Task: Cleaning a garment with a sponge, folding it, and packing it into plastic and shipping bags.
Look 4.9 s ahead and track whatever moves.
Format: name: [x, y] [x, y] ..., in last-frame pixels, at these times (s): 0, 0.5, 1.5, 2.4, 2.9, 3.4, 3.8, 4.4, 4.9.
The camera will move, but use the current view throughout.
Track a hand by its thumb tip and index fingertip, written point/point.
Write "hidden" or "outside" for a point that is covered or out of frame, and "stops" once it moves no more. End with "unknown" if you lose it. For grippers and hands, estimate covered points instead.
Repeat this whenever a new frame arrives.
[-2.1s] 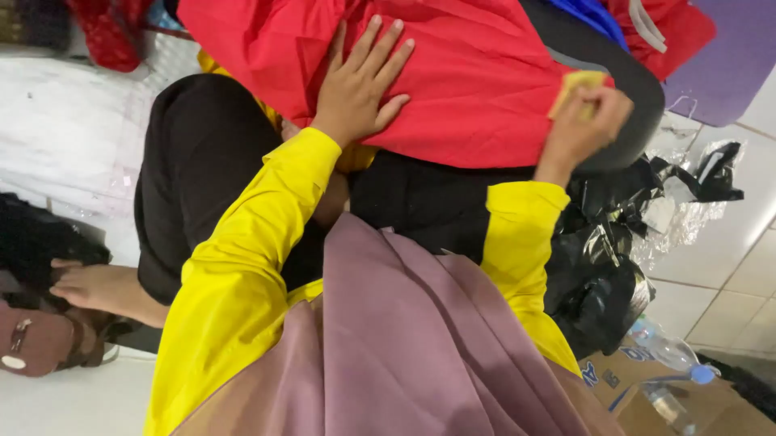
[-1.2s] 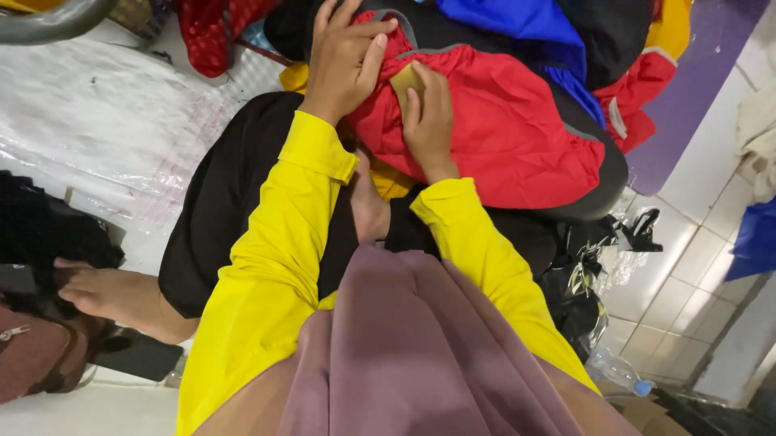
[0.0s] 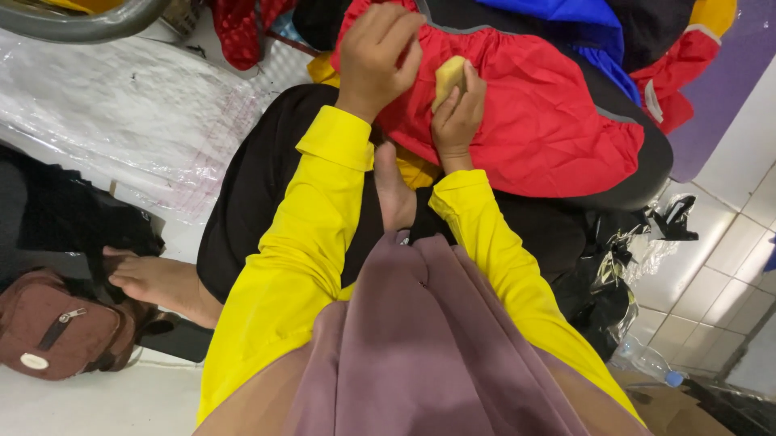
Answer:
red fabric cover with gray trim: [500, 107] [501, 105] [504, 95] [493, 108] [580, 63] [528, 67] [514, 60] [506, 102] [530, 92]
yellow sponge: [449, 80] [449, 79] [493, 123] [609, 147] [711, 184] [620, 171] [586, 164] [573, 213] [617, 197]
left hand: [421, 34]/[423, 22] [397, 17]/outside [487, 92]/[506, 54] [401, 27]/[406, 6] outside/[426, 1] [507, 91]/[512, 91] [472, 48]/[473, 54] [475, 141]/[473, 126] [467, 56]/[496, 4]
right hand: [457, 89]/[467, 67] [457, 88]/[467, 65] [501, 141]/[497, 113] [620, 148]/[610, 150] [713, 179]/[725, 168] [630, 182]/[631, 172] [597, 168]/[596, 165] [581, 213]/[583, 208] [631, 208]/[630, 200]

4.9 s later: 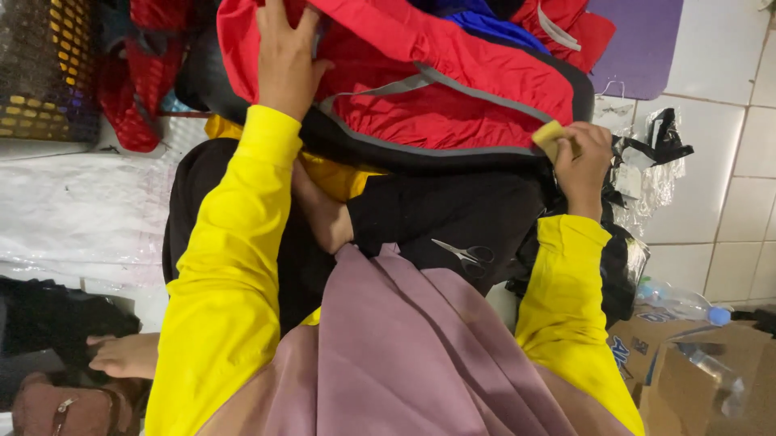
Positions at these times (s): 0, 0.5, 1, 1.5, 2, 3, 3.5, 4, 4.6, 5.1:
red fabric cover with gray trim: [400, 73] [395, 65] [384, 65] [342, 70] [358, 78] [364, 84] [366, 84] [366, 71] [334, 61] [315, 40]
yellow sponge: [548, 137] [541, 162] [539, 171] [549, 133] [507, 115] [559, 76] [516, 67] [518, 64] [331, 84] [296, 70]
left hand: [325, 65]/[314, 12] [241, 65]/[244, 69] [181, 78]/[185, 46] [149, 78]/[94, 49] [438, 163]/[456, 130] [438, 164]/[457, 134] [445, 159]/[459, 132] [344, 94]/[334, 53] [339, 98]/[231, 57] [326, 93]/[232, 37]
right hand: [566, 143]/[562, 136] [557, 162]/[551, 156] [550, 169]/[544, 165] [560, 136]/[559, 128] [517, 118]/[524, 105] [560, 72]/[566, 79] [517, 64]/[528, 64] [523, 60]/[529, 65] [331, 90]/[331, 61] [301, 71]/[304, 57]

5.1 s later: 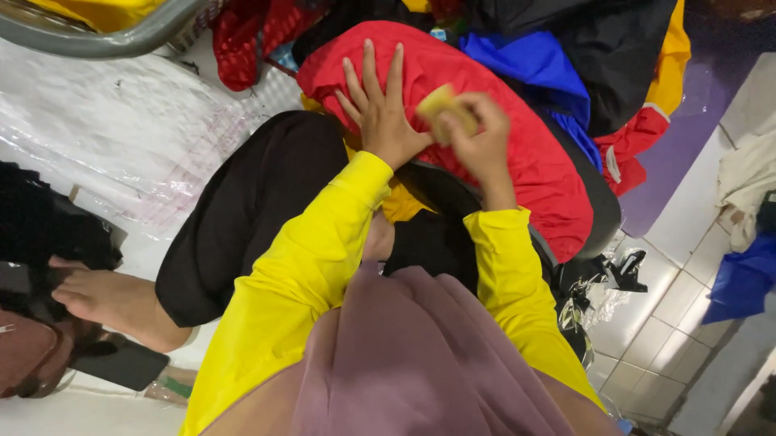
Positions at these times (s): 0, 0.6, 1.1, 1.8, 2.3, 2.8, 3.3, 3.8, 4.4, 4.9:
red fabric cover with gray trim: [467, 91] [438, 120] [452, 120] [466, 124] [482, 130] [487, 131] [462, 140] [464, 126] [456, 123] [462, 117]
yellow sponge: [444, 111] [444, 76] [529, 140] [526, 138] [525, 138] [540, 139] [461, 112] [495, 106] [471, 106] [480, 132]
left hand: [440, 133]/[400, 49] [419, 147]/[401, 43] [369, 92]/[337, 61] [340, 31]/[358, 43] [394, 85]/[397, 52] [430, 88]/[389, 37] [371, 65]/[329, 12] [402, 76]/[408, 32] [423, 95]/[437, 62] [423, 94]/[436, 59]
right hand: [449, 115]/[457, 105] [444, 78]/[455, 70] [536, 140]/[532, 158] [533, 139]/[528, 155] [531, 137]/[528, 151] [548, 142]/[539, 152] [473, 107]/[476, 78] [507, 113]/[516, 99] [472, 107]/[481, 111] [479, 139]/[480, 137]

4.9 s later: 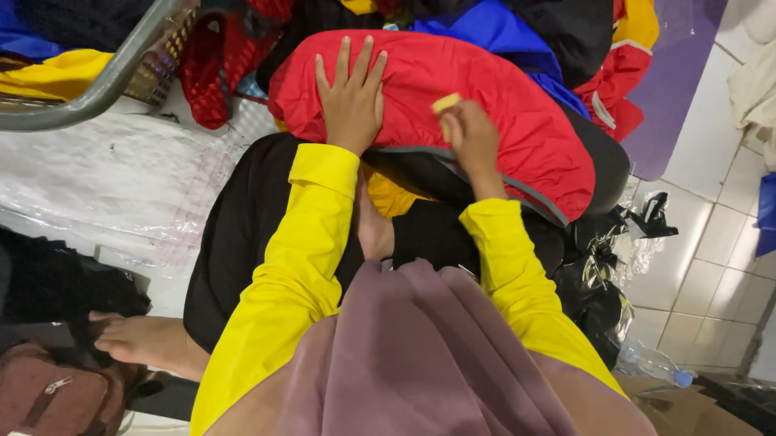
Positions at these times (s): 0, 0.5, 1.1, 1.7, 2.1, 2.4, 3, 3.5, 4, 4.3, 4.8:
red fabric cover with gray trim: [424, 99] [458, 112] [489, 131] [480, 130] [472, 131] [487, 122] [484, 126] [477, 123] [452, 117] [458, 121] [442, 113]
yellow sponge: [447, 110] [602, 216] [622, 233] [606, 225] [581, 235] [606, 241] [589, 235] [588, 212] [492, 203] [544, 196] [518, 168]
left hand: [382, 87]/[384, 51] [448, 135]/[462, 108] [377, 125]/[417, 98] [277, 89]/[287, 69] [305, 133]/[303, 69] [307, 57]/[306, 51] [450, 159]/[434, 113] [508, 214]/[533, 201] [470, 170]/[467, 141] [494, 178]/[501, 155] [492, 207]/[517, 182]
right hand: [449, 117]/[449, 114] [620, 201]/[628, 201] [613, 213]/[617, 220] [598, 211]/[605, 218] [572, 216]/[583, 223] [596, 221]/[607, 223] [584, 214]/[593, 218] [570, 195]/[601, 191] [481, 200]/[492, 177] [539, 177]/[558, 162] [508, 155]/[515, 135]

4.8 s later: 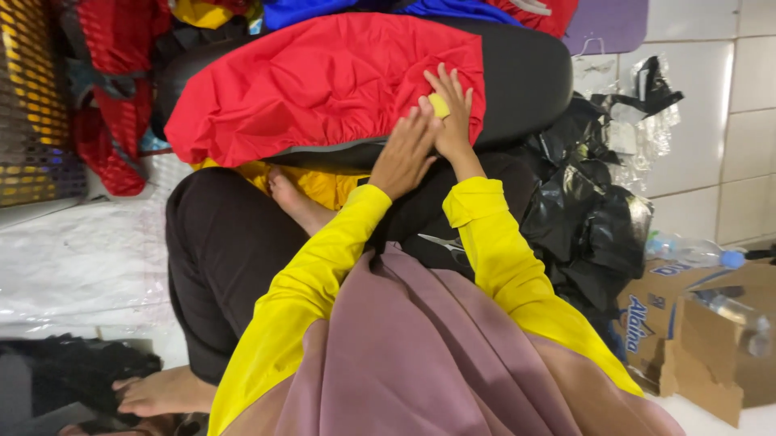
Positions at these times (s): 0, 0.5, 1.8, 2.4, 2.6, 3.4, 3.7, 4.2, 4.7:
red fabric cover with gray trim: [333, 85] [344, 75] [384, 77] [388, 79] [394, 77] [381, 77] [388, 73] [391, 62] [401, 77]
yellow sponge: [439, 105] [422, 111] [420, 114] [440, 111] [433, 105] [453, 62] [466, 77] [484, 98] [501, 118]
left hand: [432, 155]/[438, 121] [355, 106]/[347, 80] [392, 140]/[389, 111] [416, 140]/[418, 116] [414, 138]/[418, 123] [411, 134]/[412, 116] [404, 129]/[413, 115] [413, 131]/[415, 123] [413, 136]/[421, 113]
right hand: [420, 96]/[423, 72] [404, 106]/[415, 74] [401, 119]/[417, 75] [421, 103]/[432, 84] [411, 106]/[433, 90] [462, 30]/[467, 19] [294, 89]/[284, 83] [352, 78]/[344, 69] [478, 109]/[507, 98]

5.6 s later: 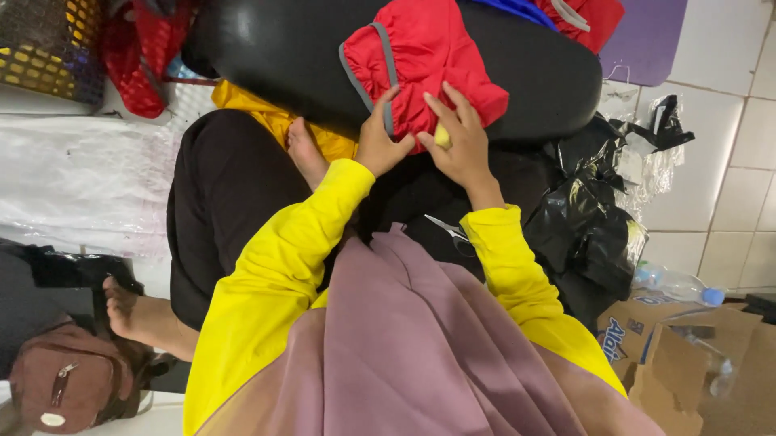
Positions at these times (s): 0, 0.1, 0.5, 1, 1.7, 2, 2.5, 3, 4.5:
red fabric cover with gray trim: [422, 70] [420, 68] [423, 74] [422, 73] [428, 77] [424, 93] [427, 79] [413, 71] [423, 62]
yellow sponge: [443, 134] [433, 137] [470, 124] [441, 115] [511, 96] [511, 111] [484, 106] [462, 39] [457, 83]
left hand: [412, 136]/[397, 84] [405, 137]/[379, 78] [404, 153]/[427, 117] [417, 137]/[415, 117] [421, 154]/[416, 125] [410, 137]/[408, 121] [382, 73]/[374, 57] [407, 127]/[388, 48] [392, 91]/[382, 55]
right hand: [417, 132]/[426, 96] [410, 135]/[417, 97] [453, 116]/[464, 87] [451, 119]/[440, 104] [522, 95]/[523, 80] [523, 109]/[530, 96] [485, 123]/[477, 114] [460, 37]/[460, 29] [468, 67]/[465, 72]

